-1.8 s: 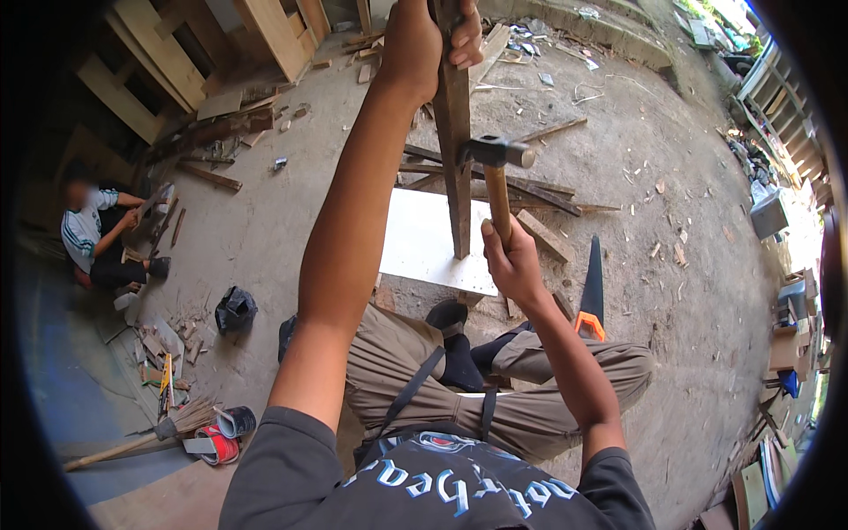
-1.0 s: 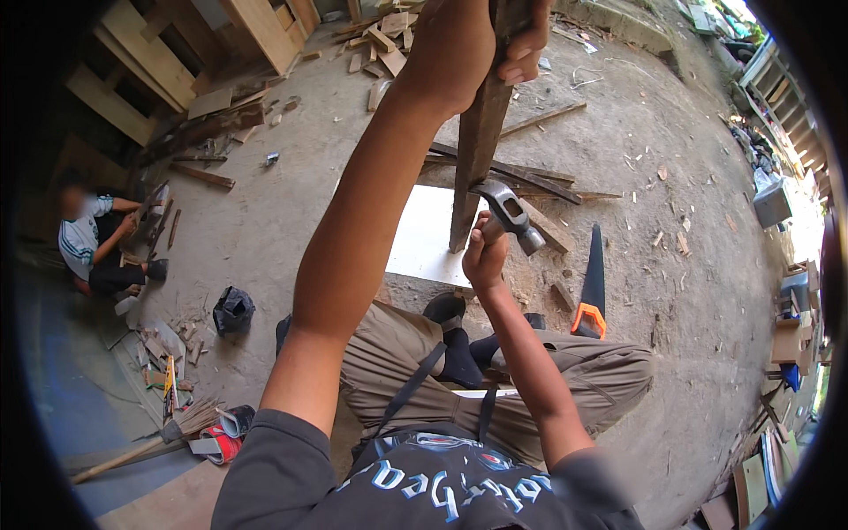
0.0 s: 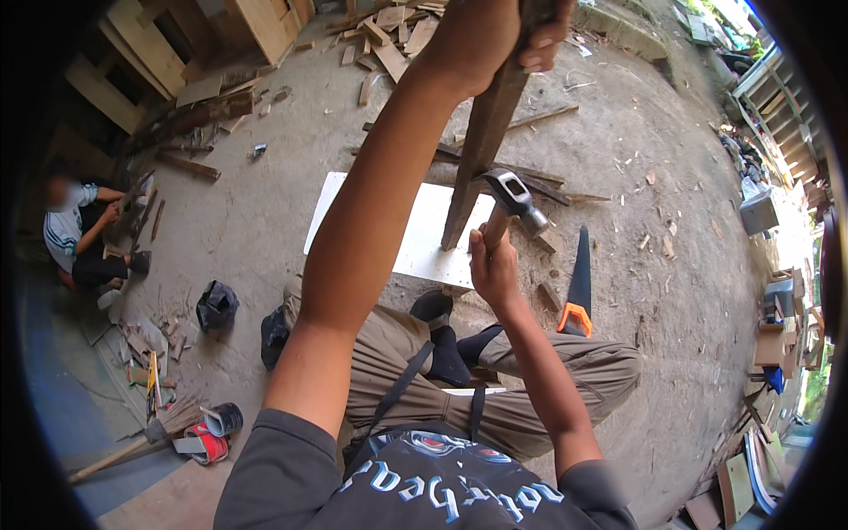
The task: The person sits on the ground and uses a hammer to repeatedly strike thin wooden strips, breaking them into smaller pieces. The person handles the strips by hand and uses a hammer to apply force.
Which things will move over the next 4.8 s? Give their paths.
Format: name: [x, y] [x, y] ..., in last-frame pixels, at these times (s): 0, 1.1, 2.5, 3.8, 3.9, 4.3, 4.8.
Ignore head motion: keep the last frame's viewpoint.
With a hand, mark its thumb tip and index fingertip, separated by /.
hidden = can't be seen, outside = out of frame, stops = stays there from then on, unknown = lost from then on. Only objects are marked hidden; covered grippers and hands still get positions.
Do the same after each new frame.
claw hammer with wooden handle: [500, 223] [499, 205] [537, 200] [537, 248] [543, 240] [581, 179] [558, 211]
long dark wooden strip: [485, 132] [461, 128] [467, 130] [480, 139] [472, 137] [461, 131] [472, 135]
left hand: outside/[571, 11] outside outside/[529, 6] outside/[563, 20] outside/[552, 15] outside/[523, 10] outside/[545, 19]
right hand: [474, 233]/[478, 233] [492, 238]/[496, 229] [529, 242]/[548, 208] [552, 282]/[553, 256] [552, 277]/[554, 258] [576, 247]/[580, 213] [570, 264]/[569, 235]

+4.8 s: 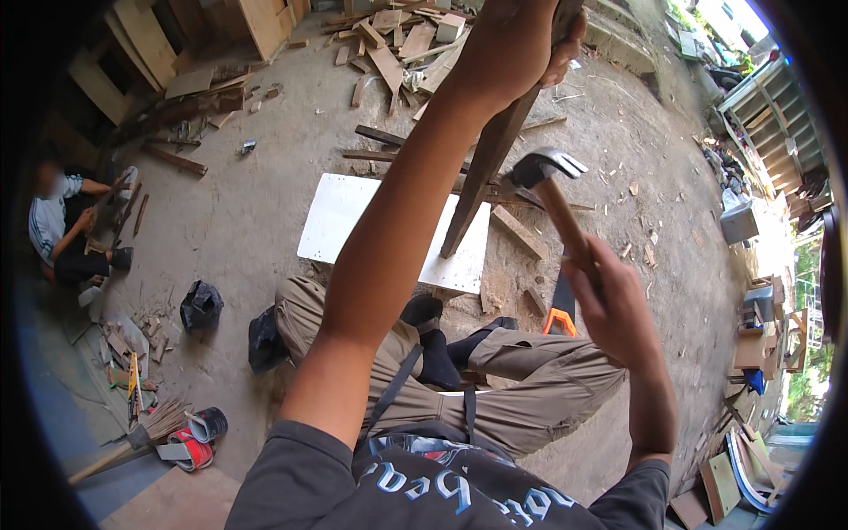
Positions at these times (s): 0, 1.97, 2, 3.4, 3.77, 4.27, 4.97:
claw hammer with wooden handle: [563, 219] [595, 209] [569, 228] [618, 245] [556, 270] [553, 277] [571, 278]
long dark wooden strip: [497, 143] [515, 158] [514, 158] [473, 130] [405, 148] [434, 241] [466, 242]
left hand: outside/[574, 41] outside/[608, 60] outside/[607, 60] outside/[554, 17] [253, 85]/[327, 83] [334, 225]/[376, 213] [461, 224]/[452, 226]
right hand: [574, 268]/[572, 241] [582, 273]/[583, 271] [577, 274]/[578, 272] [587, 274]/[584, 272] [541, 281]/[535, 292] [542, 258]/[547, 271] [565, 267]/[562, 279]

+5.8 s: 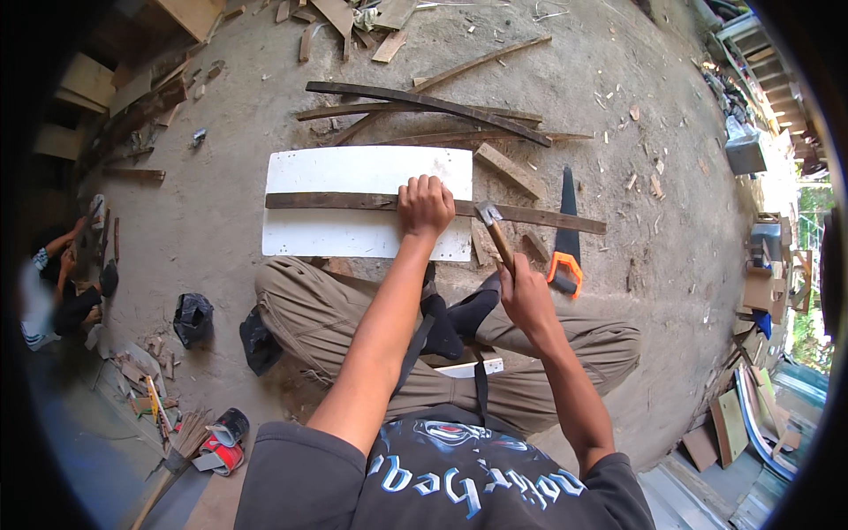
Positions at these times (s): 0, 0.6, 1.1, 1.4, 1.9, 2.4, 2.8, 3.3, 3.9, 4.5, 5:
claw hammer with wooden handle: [501, 244] [510, 223] [505, 232] [502, 228] [505, 223] [524, 239] [526, 296] [515, 280] [528, 294] [595, 291] [594, 278]
long dark wooden strip: [440, 205] [439, 203] [441, 202] [439, 202] [443, 201] [443, 202] [448, 197] [505, 157] [513, 187] [526, 163] [520, 167]
left hand: [441, 184]/[436, 189] [440, 186]/[433, 188] [442, 184]/[436, 188] [438, 185]/[433, 188] [439, 182]/[435, 186] [443, 178]/[435, 182] [453, 205]/[437, 185] [473, 179]/[457, 174] [473, 207]/[460, 194] [397, 206]/[399, 190] [399, 205]/[378, 219]
right hand: [502, 262]/[512, 256] [499, 253]/[511, 245] [501, 258]/[512, 255] [496, 254]/[509, 253] [503, 251]/[514, 249] [517, 255]/[522, 257] [520, 301]/[510, 310] [522, 299]/[505, 306] [535, 310]/[524, 322] [595, 320]/[586, 329] [603, 303]/[580, 312]

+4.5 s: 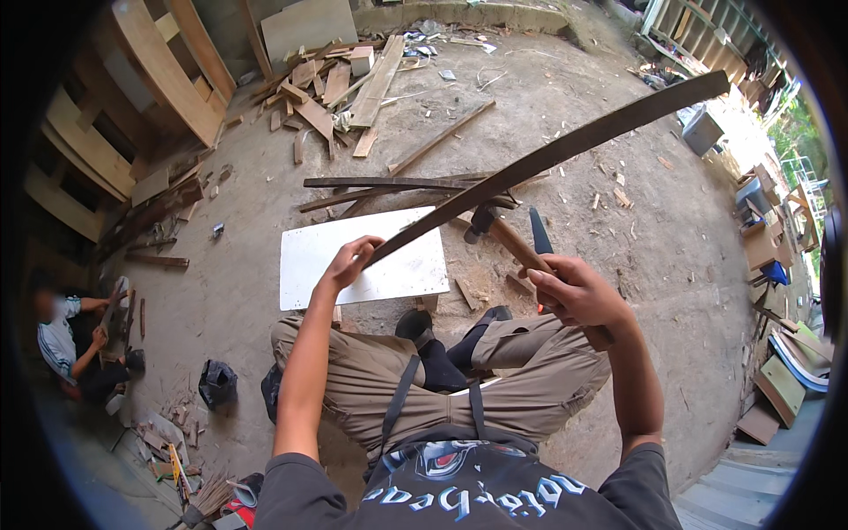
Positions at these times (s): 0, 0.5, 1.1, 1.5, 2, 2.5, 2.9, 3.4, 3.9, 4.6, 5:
claw hammer with wooden handle: [523, 254] [523, 249] [508, 250] [520, 225] [518, 251] [512, 240] [518, 220] [529, 215] [515, 226] [396, 54] [407, 87]
long dark wooden strip: [470, 199] [469, 205] [460, 203] [423, 159] [441, 191] [444, 202] [440, 228] [454, 200] [353, 54] [341, 77] [345, 85]
left hand: [376, 250]/[381, 246] [380, 251]/[369, 272] [371, 254]/[365, 278] [402, 208]/[405, 251] [414, 249]/[401, 269] [411, 265]/[393, 265] [388, 269]/[366, 257] [294, 234]/[315, 218] unknown
right hand: [531, 275]/[533, 292] [537, 263]/[527, 283] [517, 258]/[508, 280] [507, 238]/[505, 245] [506, 263]/[505, 271] [492, 237]/[501, 246] [495, 192]/[504, 204] [507, 186]/[510, 194] [517, 230]/[500, 232] [400, 99]/[415, 57] [407, 126]/[419, 84]

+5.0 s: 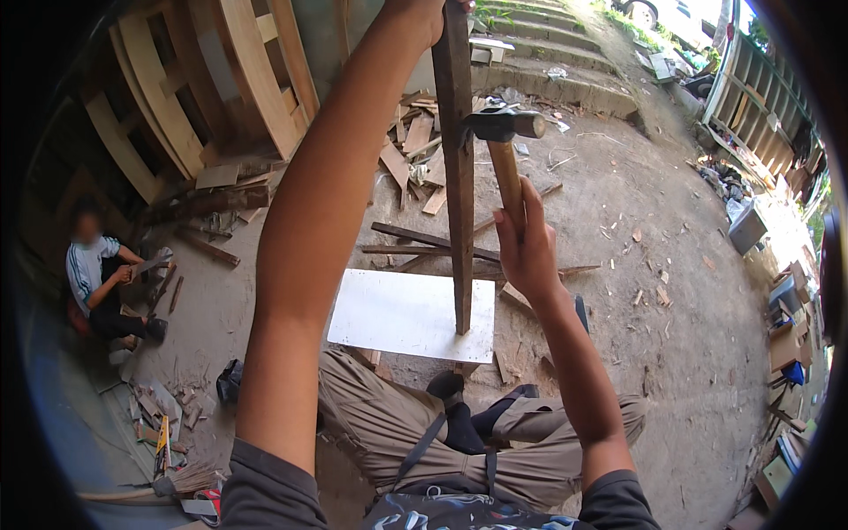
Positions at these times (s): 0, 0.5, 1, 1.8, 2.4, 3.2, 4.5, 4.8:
claw hammer with wooden handle: [507, 179] [494, 192] [519, 183] [534, 199] [519, 212] [540, 191] [528, 197] [534, 188]
long dark wooden strip: [458, 166] [452, 169] [461, 171] [476, 177] [479, 168] [475, 171] [481, 177] [484, 179]
right hand: [500, 214]/[518, 178] [474, 210]/[482, 202] [519, 231]/[523, 215] [521, 237]/[526, 228] [495, 240]/[505, 223] [553, 258]/[558, 232] [518, 249]/[527, 231] [528, 259]/[537, 245]

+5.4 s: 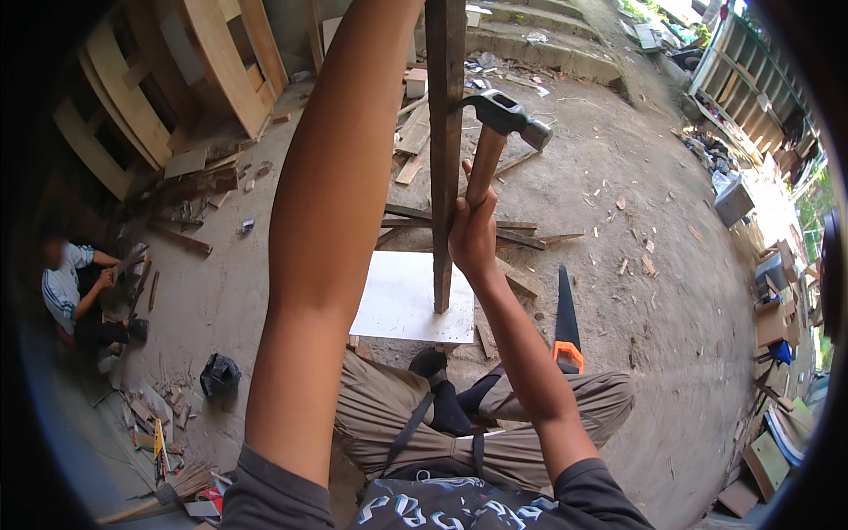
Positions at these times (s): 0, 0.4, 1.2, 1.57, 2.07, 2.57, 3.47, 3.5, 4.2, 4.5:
claw hammer with wooden handle: [486, 159] [520, 146] [552, 211] [539, 241] [597, 87] [624, 62] [550, 193] [557, 176] [616, 88] [598, 124]
long dark wooden strip: [445, 148] [458, 145] [464, 142] [462, 141] [460, 135] [466, 137] [481, 143] [477, 144] [489, 142] [489, 145]
right hand: [464, 202]/[476, 181] [510, 190]/[497, 182] [524, 223]/[534, 208] [521, 238]/[537, 216] [605, 140]/[608, 126] [640, 119]/[636, 96] [599, 218]/[592, 204] [609, 207]/[602, 190] [668, 116]/[659, 93] [654, 138]/[650, 114]

